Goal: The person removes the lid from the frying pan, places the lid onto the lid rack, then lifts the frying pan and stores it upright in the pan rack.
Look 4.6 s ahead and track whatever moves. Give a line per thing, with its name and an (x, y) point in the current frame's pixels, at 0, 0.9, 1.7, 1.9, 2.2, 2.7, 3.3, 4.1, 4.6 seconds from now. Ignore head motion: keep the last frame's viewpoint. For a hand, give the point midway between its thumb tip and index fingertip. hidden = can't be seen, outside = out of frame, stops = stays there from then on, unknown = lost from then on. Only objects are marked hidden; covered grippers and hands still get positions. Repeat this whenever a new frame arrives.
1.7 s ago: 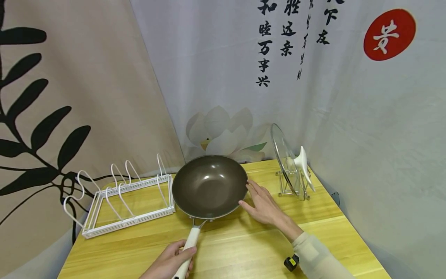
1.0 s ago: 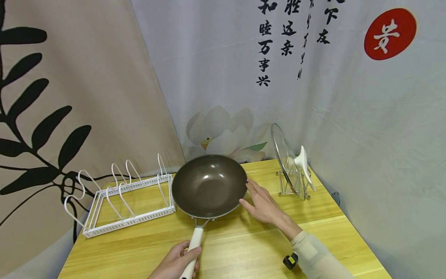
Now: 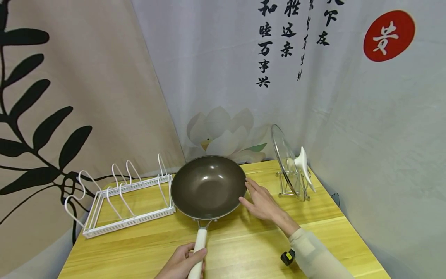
left hand: (202, 249) (208, 251) (213, 252) (214, 252) (216, 252) (218, 252) (222, 252) (225, 253) (228, 253)

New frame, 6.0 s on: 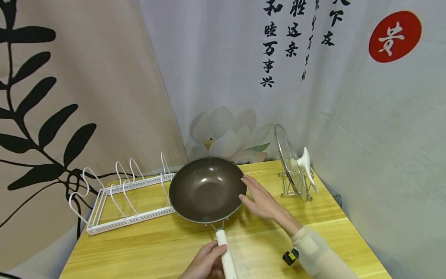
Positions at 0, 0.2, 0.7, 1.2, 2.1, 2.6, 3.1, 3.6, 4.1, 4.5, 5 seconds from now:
left hand: (224, 246) (223, 244) (220, 239) (219, 232) (221, 228) (223, 227) stops
right hand: (236, 186) (235, 188) (231, 199) (227, 212) (228, 241) (227, 248) (226, 260) (221, 265) (217, 266) stops

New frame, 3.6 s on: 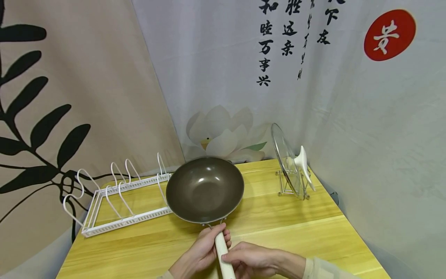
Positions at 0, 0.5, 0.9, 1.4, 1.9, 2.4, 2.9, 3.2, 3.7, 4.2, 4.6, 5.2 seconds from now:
white frying pan with dark interior and white handle: (205, 191) (205, 191) (205, 190) (206, 190) (206, 191) (206, 190) (205, 191) (205, 190) (206, 190) (209, 189) (211, 182) (210, 175)
right hand: (219, 265) (215, 266) (214, 267) (214, 265) (214, 263) (212, 266) (211, 272) (210, 273) (211, 274) (212, 273) (214, 270) (213, 267)

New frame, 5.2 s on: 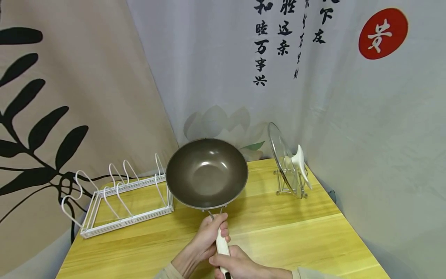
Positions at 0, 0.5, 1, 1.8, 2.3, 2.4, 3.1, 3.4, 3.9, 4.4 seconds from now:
white frying pan with dark interior and white handle: (207, 175) (203, 170) (198, 165) (190, 158) (182, 154) (181, 153) (170, 152) (166, 151) (159, 152) (152, 153)
left hand: (221, 218) (218, 215) (215, 212) (211, 208) (206, 206) (205, 206) (198, 205) (195, 205) (191, 206) (186, 206)
right hand: (211, 266) (208, 263) (205, 261) (202, 257) (199, 257) (198, 255) (193, 255) (191, 255) (189, 257) (185, 257)

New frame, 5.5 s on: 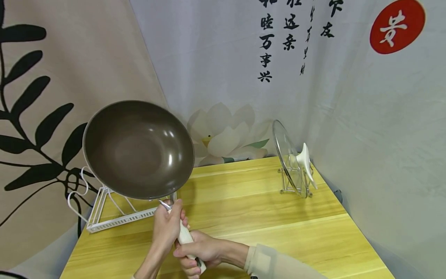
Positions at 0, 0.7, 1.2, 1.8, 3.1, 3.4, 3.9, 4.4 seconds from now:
white frying pan with dark interior and white handle: (139, 151) (130, 152) (121, 153) (112, 152) (102, 145) (102, 143) (105, 142) (110, 145)
left hand: (178, 205) (171, 206) (164, 207) (160, 207) (150, 206) stops
right hand: (177, 256) (172, 258) (167, 260) (167, 259) (159, 256) (157, 255) stops

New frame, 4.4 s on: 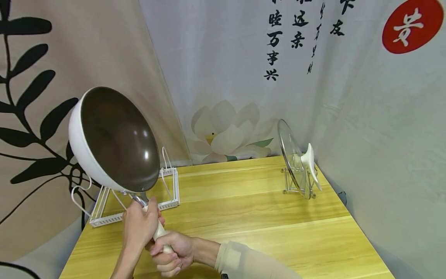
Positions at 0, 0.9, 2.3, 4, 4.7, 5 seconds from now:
white frying pan with dark interior and white handle: (114, 141) (125, 145) (134, 153) (139, 158) (141, 160) (142, 161)
left hand: (151, 202) (153, 203) (153, 210) (154, 212) stops

